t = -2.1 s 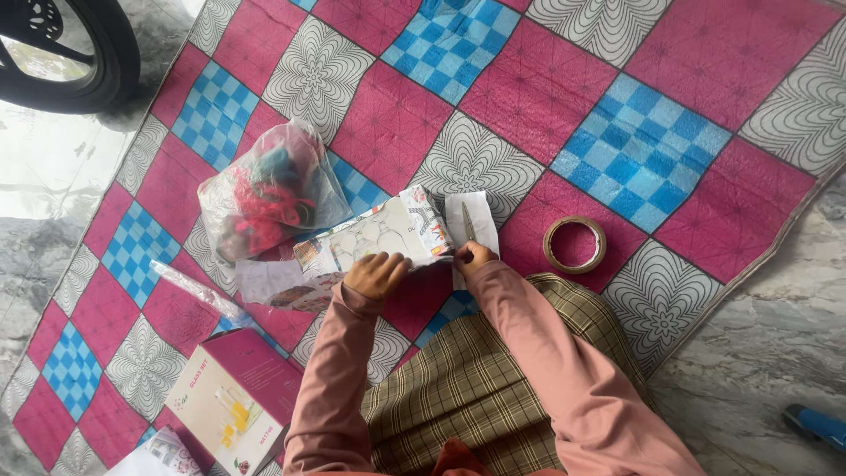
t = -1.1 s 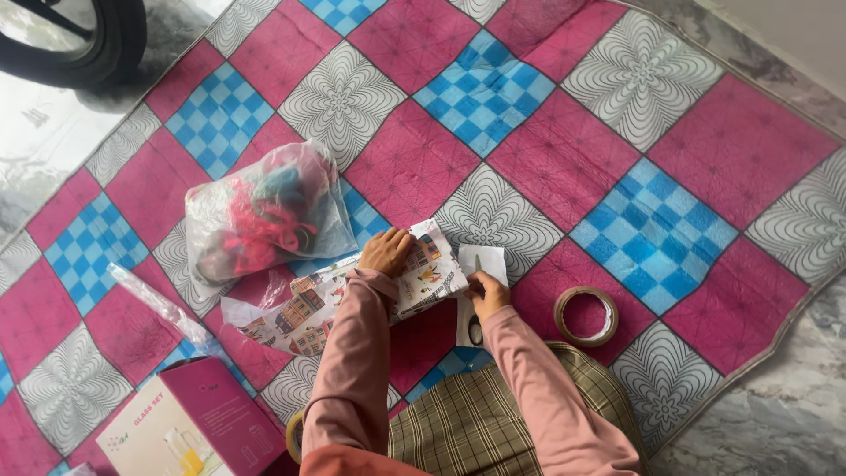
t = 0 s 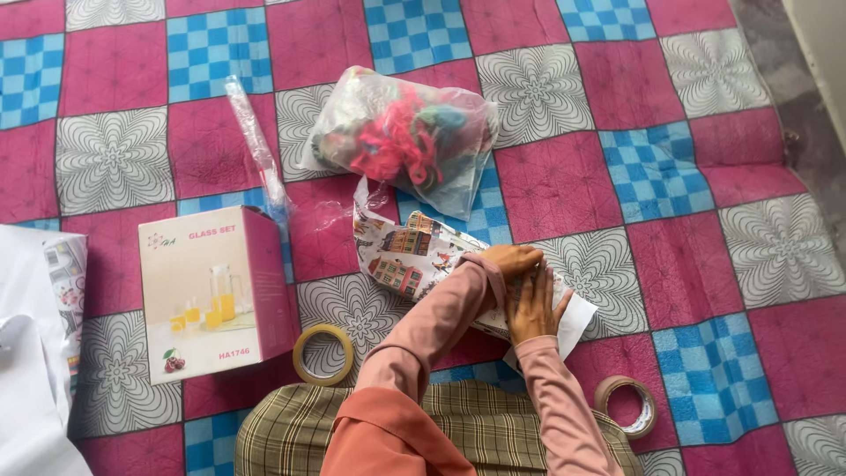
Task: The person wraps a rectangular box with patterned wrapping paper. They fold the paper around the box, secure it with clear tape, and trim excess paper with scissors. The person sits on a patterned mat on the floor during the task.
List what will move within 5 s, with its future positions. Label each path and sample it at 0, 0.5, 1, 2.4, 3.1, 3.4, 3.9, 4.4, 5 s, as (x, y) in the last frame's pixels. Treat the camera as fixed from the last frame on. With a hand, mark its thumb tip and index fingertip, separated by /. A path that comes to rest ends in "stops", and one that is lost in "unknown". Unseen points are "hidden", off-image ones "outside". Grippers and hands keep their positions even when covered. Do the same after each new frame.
left hand: (524, 267)/(535, 255) (343, 240)/(355, 190) (363, 232)/(358, 198) (346, 223)/(335, 216) (342, 226)/(326, 217) (413, 232)/(397, 192) (421, 245)/(408, 202) (402, 233)/(385, 184) (400, 210)/(395, 208)
right hand: (510, 292)/(530, 263) (506, 287)/(523, 260) (511, 283)/(529, 258) (528, 287)/(547, 261) stops

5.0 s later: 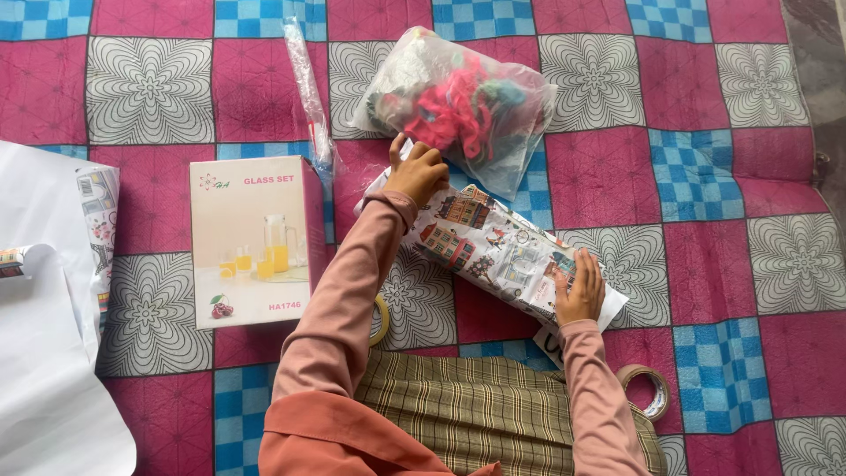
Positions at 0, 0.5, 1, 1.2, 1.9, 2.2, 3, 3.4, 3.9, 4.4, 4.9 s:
large patterned wrapping paper sheet: (478, 247) (481, 241) (483, 246) (482, 247) (504, 324) (499, 337) stops
small wrapping paper piece: (609, 307) (609, 307) (609, 307) (609, 307) (602, 307) (714, 313) (526, 264) stops
left hand: (444, 186)/(440, 183) (449, 179)/(448, 172) (511, 244)/(521, 217) (505, 233)/(510, 220) (516, 404)/(495, 370) (530, 345)/(530, 313) (492, 262)/(493, 224) (491, 256)/(499, 236) (488, 253)/(494, 235) (488, 251)/(495, 231) (519, 277)/(529, 247)
right hand: (559, 274)/(578, 252) (559, 276)/(579, 252) (564, 275)/(584, 255) (567, 275)/(583, 254) (603, 301)/(616, 301) (703, 318)/(719, 324) (504, 302)/(520, 265) (507, 295)/(518, 262) (507, 294)/(523, 259) (507, 294)/(534, 253) (515, 289)/(536, 253)

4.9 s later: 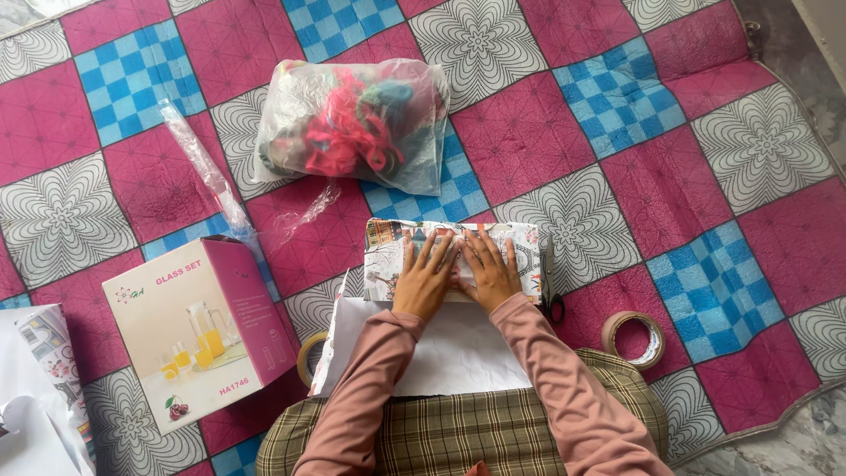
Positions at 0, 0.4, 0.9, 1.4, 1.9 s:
left hand: (447, 273)/(446, 241) (444, 269)/(436, 232) (443, 270)/(435, 233) (410, 254)/(401, 222) (402, 254)/(405, 229)
right hand: (454, 284)/(462, 241) (460, 274)/(464, 239) (461, 273)/(472, 236) (468, 265)/(485, 228) (468, 259)/(488, 224)

